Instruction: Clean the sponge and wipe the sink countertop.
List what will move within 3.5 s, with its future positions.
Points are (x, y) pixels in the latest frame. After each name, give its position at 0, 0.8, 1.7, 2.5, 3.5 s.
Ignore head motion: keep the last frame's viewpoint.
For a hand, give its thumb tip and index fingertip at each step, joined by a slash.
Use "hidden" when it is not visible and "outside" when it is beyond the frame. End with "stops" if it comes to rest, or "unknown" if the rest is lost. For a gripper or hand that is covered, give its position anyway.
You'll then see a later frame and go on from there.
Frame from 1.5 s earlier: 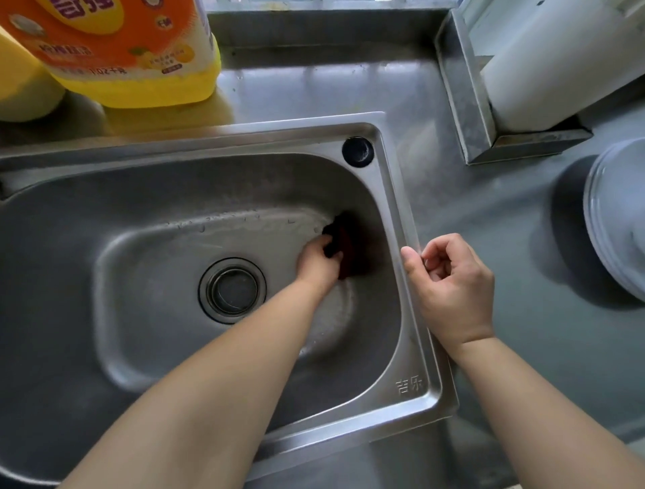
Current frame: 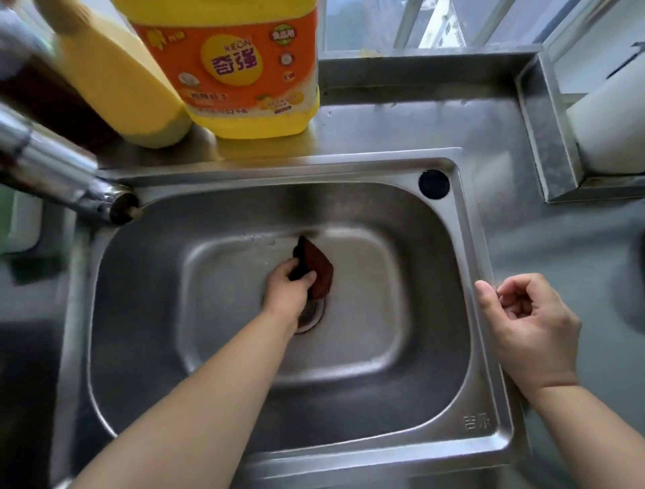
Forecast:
dark red cloth with black trim: (314, 268) (349, 250) (306, 364) (238, 332) outside
left hand: (313, 275)/(303, 261) (345, 248)/(340, 236) (293, 370)/(300, 361) (234, 342)/(227, 316) outside
right hand: (484, 284)/(499, 299) (482, 285)/(498, 297) (482, 282)/(500, 298) (252, 332)/(254, 318) outside

